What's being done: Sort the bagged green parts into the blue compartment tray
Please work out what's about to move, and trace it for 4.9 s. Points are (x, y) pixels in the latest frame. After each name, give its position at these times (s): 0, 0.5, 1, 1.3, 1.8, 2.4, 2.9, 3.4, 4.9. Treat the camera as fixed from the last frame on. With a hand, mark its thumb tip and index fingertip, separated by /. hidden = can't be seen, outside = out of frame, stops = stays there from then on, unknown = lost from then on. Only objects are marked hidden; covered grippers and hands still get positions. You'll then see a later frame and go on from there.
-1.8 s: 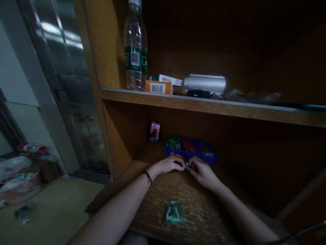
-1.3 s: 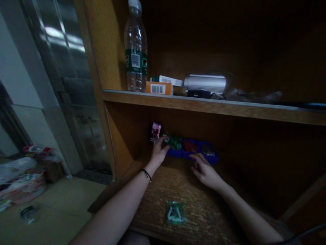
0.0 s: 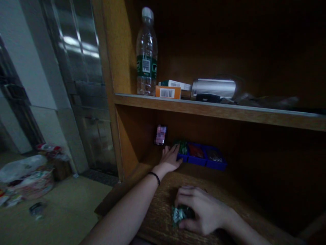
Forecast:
small green bag of parts: (179, 214) (192, 173) (198, 167) (192, 158) (169, 143) (171, 144) (171, 145) (176, 148) hidden
left hand: (182, 160)/(180, 145) (180, 159)/(180, 143) (194, 175)/(200, 172) (187, 163)/(191, 162) (168, 146)/(171, 147) (171, 148)/(173, 147) (170, 147)/(171, 143) (176, 151)/(175, 152) (173, 152)/(179, 147)
right hand: (183, 233)/(178, 213) (192, 177)/(191, 175) (203, 173)/(198, 165) (204, 175)/(198, 165) (206, 174)/(200, 167) (207, 173)/(200, 168) (208, 174)/(201, 168) (207, 174)/(201, 168) (208, 178)/(199, 169)

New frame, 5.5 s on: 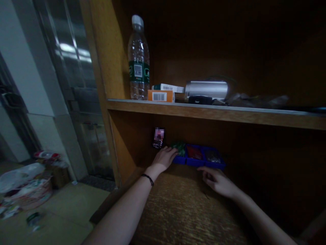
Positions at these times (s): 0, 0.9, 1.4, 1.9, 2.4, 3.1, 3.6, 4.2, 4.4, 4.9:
left hand: (177, 154)/(179, 153) (172, 151)/(175, 150) (173, 153)/(174, 156) (174, 154)/(173, 156) (176, 153)/(174, 156) (175, 156)/(175, 158) (176, 160)/(175, 159) (175, 158)/(177, 158) (175, 157)/(177, 157) (175, 157)/(174, 150)
right hand: (206, 180)/(197, 171) (207, 181)/(197, 172) (207, 181)/(199, 172) (209, 177)/(205, 172) (212, 174)/(207, 170) (211, 173)/(205, 170) (210, 174)/(204, 171) (218, 164)/(215, 158) (215, 166)/(212, 161) (213, 167)/(209, 159)

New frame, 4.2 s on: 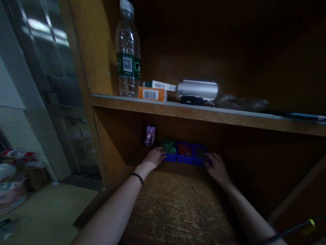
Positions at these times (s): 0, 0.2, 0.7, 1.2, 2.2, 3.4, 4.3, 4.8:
left hand: (166, 157)/(168, 157) (166, 156)/(169, 156) (167, 156)/(166, 149) (166, 155)/(163, 149) (168, 160)/(162, 144) (168, 163)/(166, 146) (168, 163)/(166, 145) (165, 160)/(162, 144)

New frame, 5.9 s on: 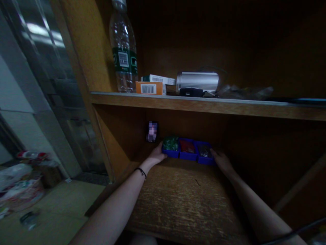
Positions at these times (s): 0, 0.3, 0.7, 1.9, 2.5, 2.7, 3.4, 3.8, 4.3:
blue plastic bin for green parts: (171, 148) (171, 148) (171, 148) (170, 149) (164, 150) stops
blue plastic bin for clear bags: (205, 153) (205, 153) (206, 152) (213, 159) (212, 159) (212, 159) (218, 162) (202, 181) (199, 179)
left hand: (166, 157)/(166, 141) (167, 153)/(169, 145) (173, 154)/(169, 145) (163, 150)/(163, 151) (157, 149)/(157, 147) (156, 149)/(157, 146) (157, 150)/(158, 149) stops
right hand: (211, 149)/(209, 150) (211, 148)/(208, 148) (207, 151)/(205, 146) (216, 151)/(211, 147) (216, 155)/(211, 149) (216, 154)/(211, 148) (224, 154)/(213, 145) (209, 170)/(194, 160) (205, 172)/(193, 157)

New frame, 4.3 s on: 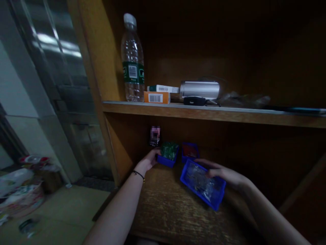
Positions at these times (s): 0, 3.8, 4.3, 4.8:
blue plastic bin for green parts: (168, 154) (195, 165) (185, 161) (178, 160)
blue plastic bin for clear bags: (203, 184) (229, 186) (224, 184) hidden
left hand: (162, 155)/(163, 151) (197, 172)/(199, 162) (186, 171)/(189, 160) (175, 173)/(180, 162)
right hand: (209, 176)/(196, 161) (221, 172)/(224, 159) (215, 170)/(217, 158) unknown

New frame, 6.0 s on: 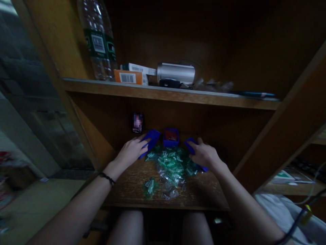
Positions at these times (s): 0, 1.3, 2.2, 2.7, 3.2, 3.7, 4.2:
blue plastic bin for green parts: (148, 142) (156, 133) stops
blue plastic bin for clear bags: (196, 154) (187, 136) (184, 137) (183, 135) stops
left hand: (148, 147)/(151, 142) (148, 131)/(143, 126) (159, 142)/(157, 135) (162, 142)/(162, 139) (163, 142)/(165, 140) stops
right hand: (191, 155)/(188, 142) (193, 133)/(193, 132) (184, 144)/(186, 138) (181, 145)/(181, 137) (179, 143)/(175, 141) stops

